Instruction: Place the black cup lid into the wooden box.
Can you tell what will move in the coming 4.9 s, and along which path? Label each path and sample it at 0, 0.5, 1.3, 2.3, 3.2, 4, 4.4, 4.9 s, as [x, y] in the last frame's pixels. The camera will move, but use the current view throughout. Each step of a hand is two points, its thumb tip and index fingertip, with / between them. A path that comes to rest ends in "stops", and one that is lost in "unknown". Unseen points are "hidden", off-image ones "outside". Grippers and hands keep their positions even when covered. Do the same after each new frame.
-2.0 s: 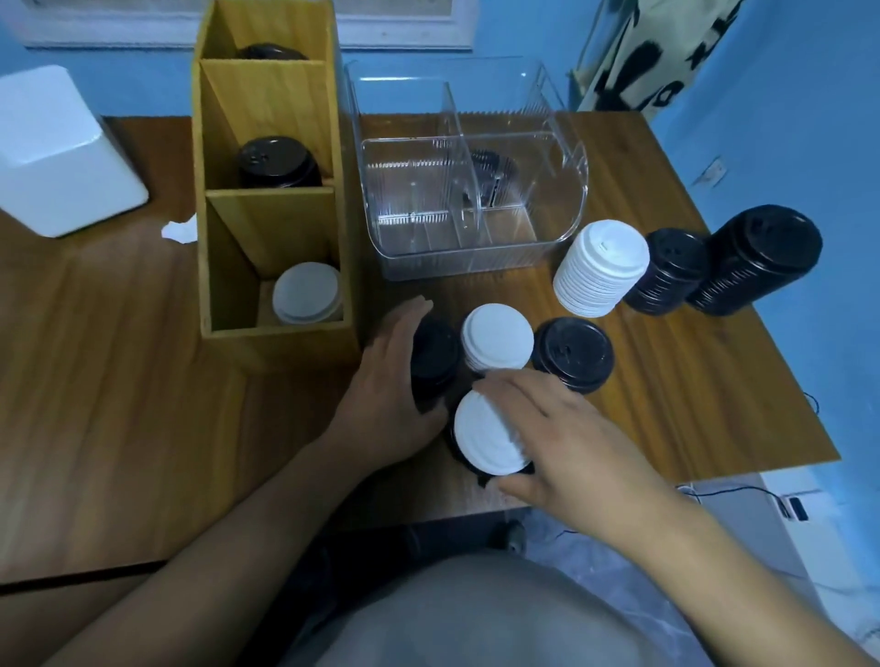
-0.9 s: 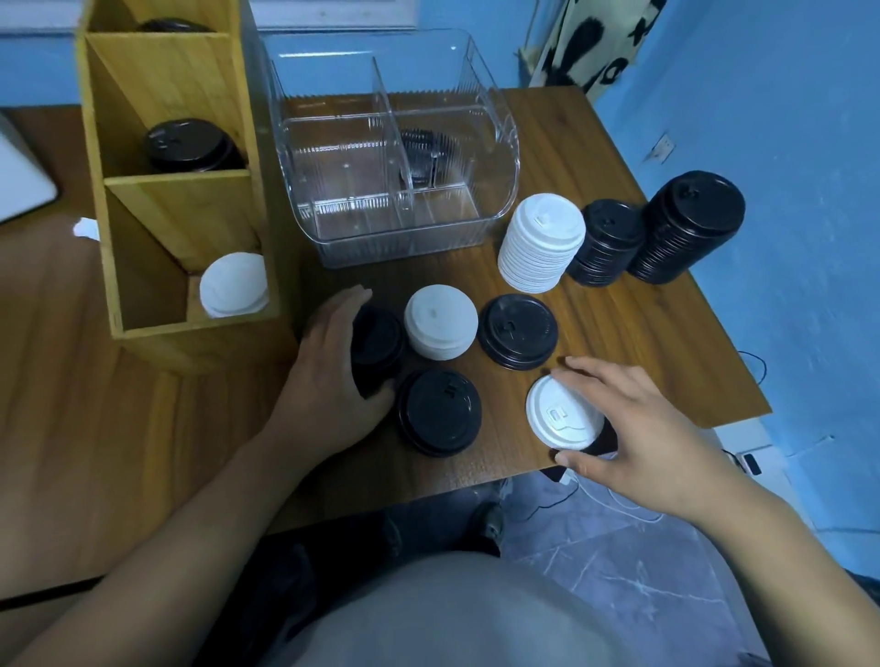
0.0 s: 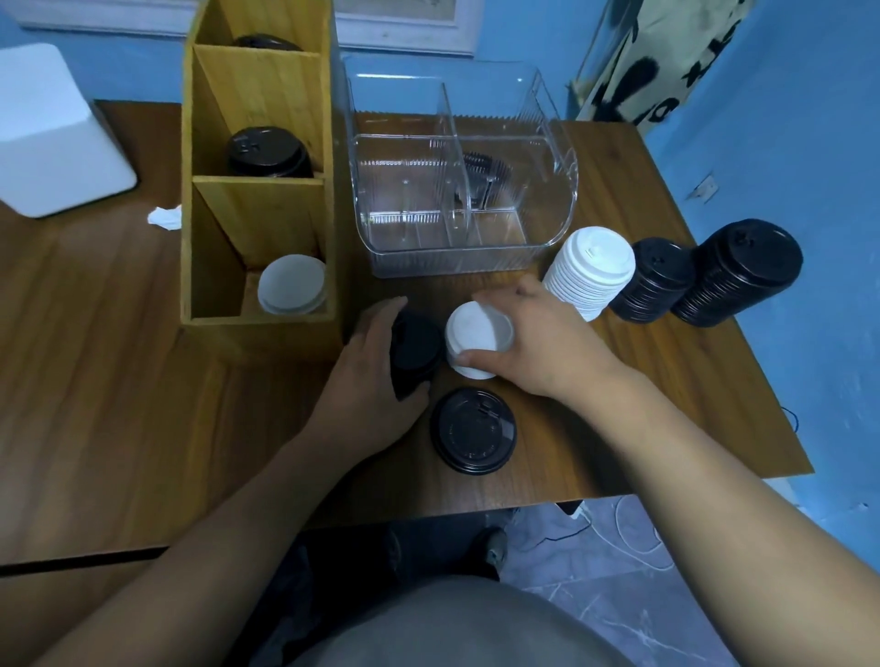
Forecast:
thin bunch of black cup lids: [473, 430] [473, 430] [466, 442] [561, 357] stops
small bunch of black cup lids: [480, 180] [480, 180] [480, 180] [480, 180] [480, 180] [486, 164] [495, 83] [498, 392]
right hand: [458, 358]/[472, 289] [478, 379]/[484, 319] [461, 481]/[466, 401] [553, 392]/[538, 331] [508, 144]/[498, 132] [451, 189]/[471, 166] [473, 104]/[487, 65] [501, 450]/[473, 349]

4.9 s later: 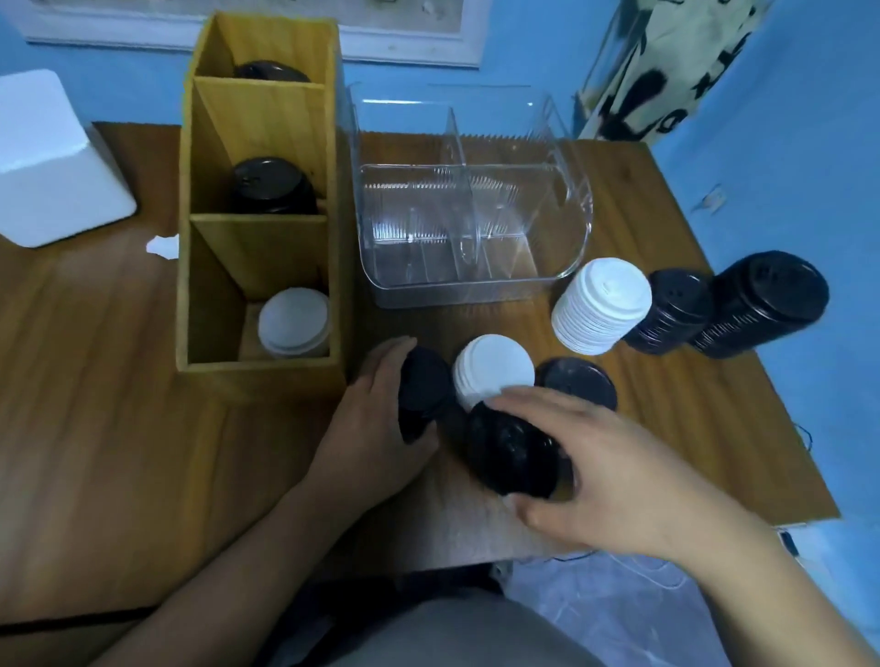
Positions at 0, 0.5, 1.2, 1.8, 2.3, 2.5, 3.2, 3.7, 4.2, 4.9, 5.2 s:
short stack of white cup lids: [490, 377] [490, 377] [490, 377] [490, 377] [490, 377] [490, 377] [486, 381] [484, 381] [481, 362] [612, 270] [599, 270]
small bunch of black cup lids: [512, 448] [543, 489] [531, 500] [591, 395] [568, 395] [566, 395] hidden hidden hidden [577, 395] [577, 395]
short stack of narrow black cup lids: [424, 388] [423, 388] [423, 390] [424, 390] [426, 390] [426, 390] [425, 390] [424, 390] [422, 386] [472, 385] [488, 384]
left hand: [428, 430]/[409, 343] [433, 428]/[412, 343] [432, 426]/[415, 345] [432, 428]/[416, 344] [432, 429]/[418, 346] [431, 429]/[417, 346] [435, 428]/[417, 344] [434, 427]/[415, 343] [433, 426]/[411, 340] [481, 417]/[464, 336] [497, 418]/[482, 333]
right hand: [515, 512]/[484, 398] [563, 456]/[523, 468] [537, 549]/[507, 472] [569, 415]/[589, 353] [543, 415]/[557, 343] [543, 421]/[560, 343] [474, 396]/[468, 330] [467, 394]/[456, 330] [479, 404]/[458, 319] [607, 315]/[617, 235] [604, 306]/[611, 229]

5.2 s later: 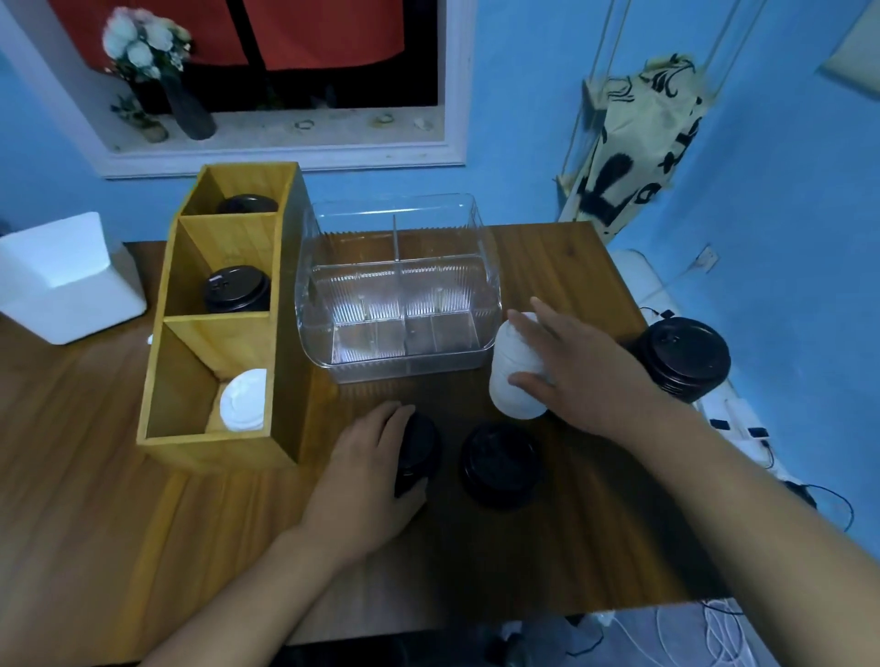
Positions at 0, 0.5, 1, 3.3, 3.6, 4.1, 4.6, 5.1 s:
tall stack of white cup lids: [517, 377] [511, 379] [395, 408] [402, 406] stops
small bunch of black cup lids: [500, 458] [500, 458] [500, 458] [500, 458] [500, 458] [500, 458] [500, 458] [547, 494]
short stack of narrow black cup lids: [417, 450] [405, 453] [360, 480] [486, 429] hidden hidden hidden hidden
medium stack of narrow black cup lids: [590, 376] [590, 376] [590, 376] [487, 447] [501, 392] [490, 405] [474, 408] [500, 400]
left hand: [426, 482]/[411, 402] [418, 485]/[402, 406] [385, 519]/[343, 429] [513, 494]/[478, 402] [509, 484]/[470, 391] [483, 561]/[478, 490] [491, 550]/[486, 494] [522, 546]/[519, 477]
right hand: [510, 374]/[514, 306] [506, 389]/[509, 322] [393, 436]/[398, 371] [497, 511]/[487, 406] [502, 422]/[504, 350] [488, 428]/[484, 372] [472, 430]/[466, 370] [675, 427]/[789, 377]

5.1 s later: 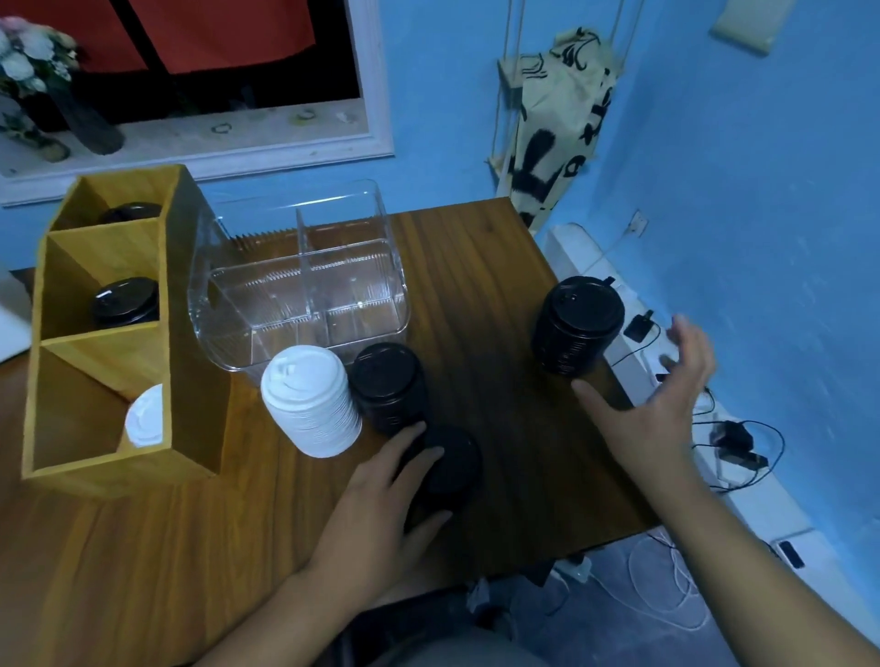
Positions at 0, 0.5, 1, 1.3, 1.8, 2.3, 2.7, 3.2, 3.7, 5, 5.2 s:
low stack of wide black cup lids: [444, 470] [444, 470] [444, 470] [444, 470] [444, 470] [444, 470] [444, 479] [434, 475] [451, 467] [475, 344] hidden
small bunch of black cup lids: [443, 461] [446, 465] [472, 397] [511, 338] [504, 348] [499, 337] hidden hidden hidden hidden hidden
tall stack of wide black cup lids: [577, 326] [549, 334] [526, 366] [540, 374] [510, 370] [506, 358] [503, 358] [492, 360] [492, 357] [483, 366] [484, 359]
left hand: [447, 517]/[438, 451] [465, 509]/[446, 449] [501, 440]/[464, 373] [529, 379]/[509, 313] [531, 399]/[483, 306] [520, 384]/[483, 304] [497, 490]/[467, 401] [463, 511]/[439, 454] [492, 501]/[454, 428] [487, 381]/[466, 318] [486, 410]/[466, 353]
right hand: [575, 380]/[666, 319] [526, 382]/[584, 289] [508, 425]/[553, 306] [527, 405]/[561, 297] [521, 384]/[508, 324] [520, 365]/[494, 324] [516, 368]/[493, 324] [504, 369]/[485, 326] [503, 353]/[484, 322] [492, 369]/[475, 342] [495, 362]/[476, 332]

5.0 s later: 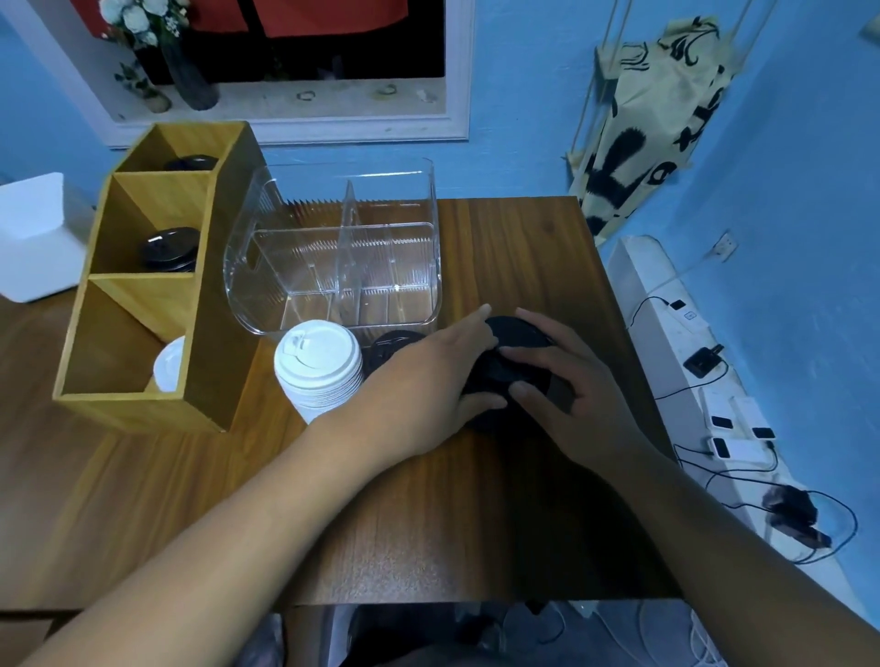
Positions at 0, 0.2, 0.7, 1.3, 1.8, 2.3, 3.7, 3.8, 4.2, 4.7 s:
tall stack of wide black cup lids: [506, 377] [508, 369] [512, 372] [527, 367] [510, 387] [429, 303] [157, 106] [167, 120] [163, 119] [173, 110]
left hand: [507, 395]/[498, 321] [499, 426]/[488, 359] [516, 450]/[454, 365] [529, 432]/[485, 363] [518, 467]/[489, 377] [475, 412]/[411, 312] [175, 161]/[137, 108] [175, 160]/[134, 105] [174, 152]/[134, 110] [169, 249]/[108, 184]
right hand: [515, 382]/[503, 348] [520, 376]/[505, 339] [529, 364]/[512, 335] [534, 383]/[530, 330] [523, 391]/[516, 339] [423, 288]/[406, 210] [116, 83]/[108, 42] [134, 100]/[123, 63] [140, 110]/[128, 66] [256, 171]/[239, 102]

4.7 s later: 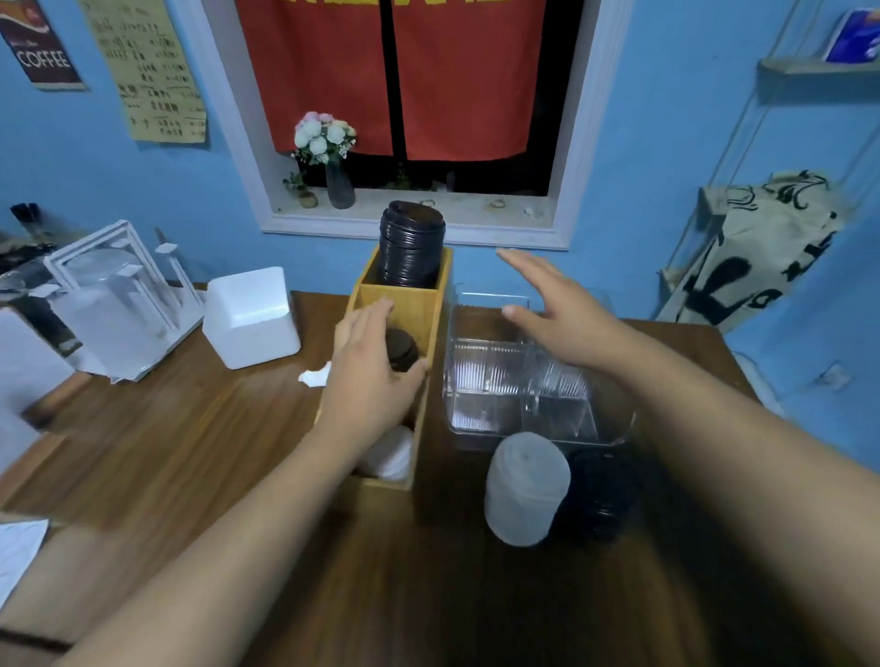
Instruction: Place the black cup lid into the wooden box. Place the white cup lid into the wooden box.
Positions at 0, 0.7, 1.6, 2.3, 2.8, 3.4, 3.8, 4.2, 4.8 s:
tall stack of white cup lids: [525, 487] [525, 487] [525, 487] [525, 487] [525, 487] [525, 487] [525, 487] [527, 493] [515, 471]
medium stack of narrow black cup lids: [600, 492] [606, 502] [623, 485] [393, 300] [399, 314] [392, 326] stops
left hand: [424, 361]/[389, 305] [633, 619]/[592, 523] [646, 572]/[597, 471] [401, 345]/[362, 305] [403, 357]/[359, 284] [388, 351]/[359, 292] [442, 446]/[427, 399] [530, 575]/[488, 479] [526, 546]/[490, 465]
right hand: [507, 307]/[501, 253] [624, 541]/[619, 485] [647, 534]/[643, 453] [395, 308]/[394, 278] [397, 329]/[395, 302] [395, 339]/[387, 287] [524, 402]/[511, 371] [540, 509]/[533, 460] [524, 515]/[530, 434]

